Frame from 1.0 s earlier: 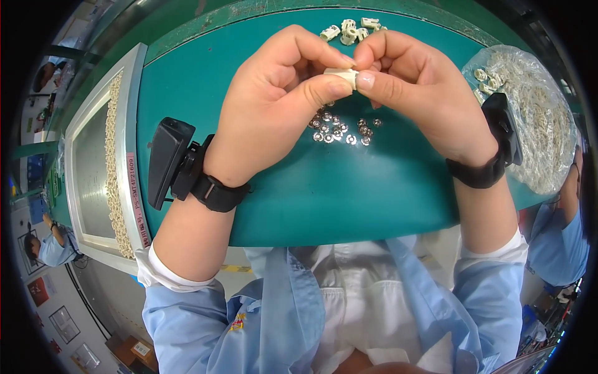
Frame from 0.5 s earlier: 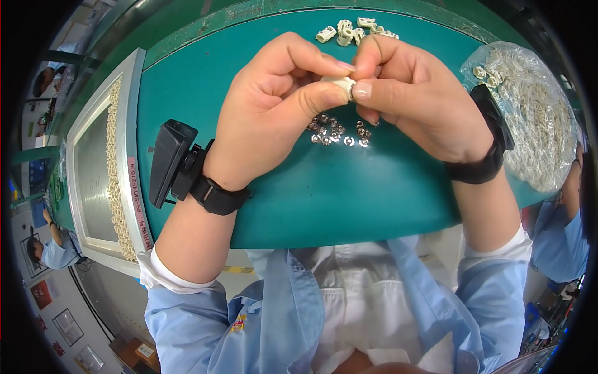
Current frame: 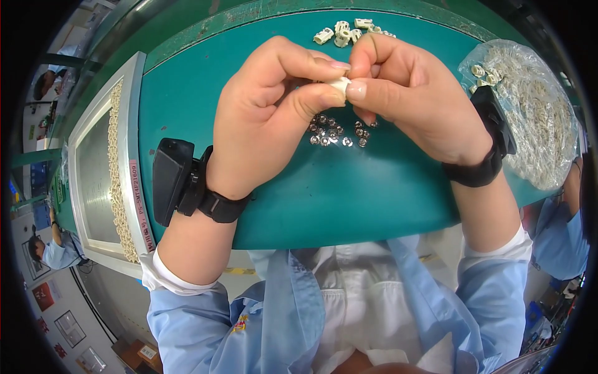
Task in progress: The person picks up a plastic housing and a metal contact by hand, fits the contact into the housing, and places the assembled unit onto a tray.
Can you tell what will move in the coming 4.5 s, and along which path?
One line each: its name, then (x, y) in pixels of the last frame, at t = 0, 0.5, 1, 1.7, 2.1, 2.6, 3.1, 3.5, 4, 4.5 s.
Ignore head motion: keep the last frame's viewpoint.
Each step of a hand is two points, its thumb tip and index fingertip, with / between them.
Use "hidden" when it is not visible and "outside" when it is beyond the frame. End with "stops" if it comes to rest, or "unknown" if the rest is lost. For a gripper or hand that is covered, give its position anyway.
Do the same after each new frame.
cream plastic housing: (338, 87) (339, 85) (256, 43) (261, 76) hidden hidden hidden hidden hidden hidden
cream plastic housing: hidden hidden (404, 79) (404, 79) (401, 79) (341, 75) (314, 60) (320, 64) (317, 62) (335, 76)
round metal contact: hidden hidden (326, 105) (326, 105) (326, 105) (326, 105) (326, 105) (333, 94) (345, 76) (345, 77)
left hand: (339, 105)/(332, 72) (334, 99)/(343, 66) (266, 49)/(260, 32) (265, 81)/(261, 54) (266, 58)/(266, 31) (336, 77)/(338, 54) (308, 55)/(315, 47) (314, 58)/(323, 51) (307, 57)/(319, 48) (323, 71)/(331, 63)
right hand: (350, 91)/(353, 80) (361, 85)/(364, 62) (397, 18)/(380, 36) (379, 42)/(378, 40) (403, 83)/(401, 72) (353, 88)/(344, 60) (340, 100)/(342, 87) (341, 108)/(344, 99) (357, 73)/(344, 64) (351, 74)/(348, 68)

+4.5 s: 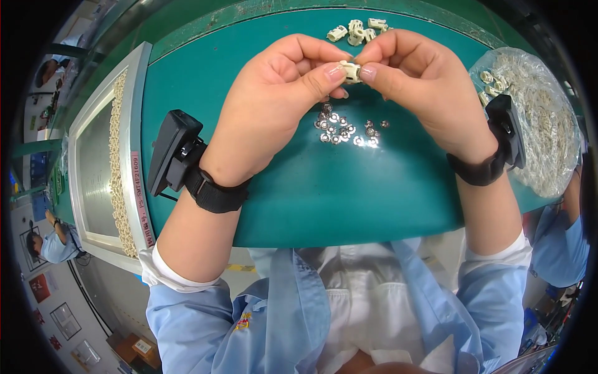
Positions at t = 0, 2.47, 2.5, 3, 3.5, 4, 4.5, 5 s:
cream plastic housing: (349, 72) (270, 59) (270, 59) hidden hidden hidden hidden hidden
cream plastic housing: hidden hidden hidden (388, 44) (362, 66) (350, 68) (333, 54) (341, 61)
left hand: (339, 66)/(346, 59) (260, 38)/(264, 31) (259, 35)/(263, 26) (334, 71)/(342, 62) (344, 73)/(346, 42) (346, 80)/(342, 58) (338, 73)/(333, 46) (349, 79)/(339, 59)
right hand: (366, 71)/(362, 65) (385, 37)/(384, 27) (385, 38)/(384, 24) (392, 52)/(391, 31) (374, 77)/(357, 54) (373, 74)/(364, 56) (357, 106)/(353, 92) (345, 121)/(344, 106)

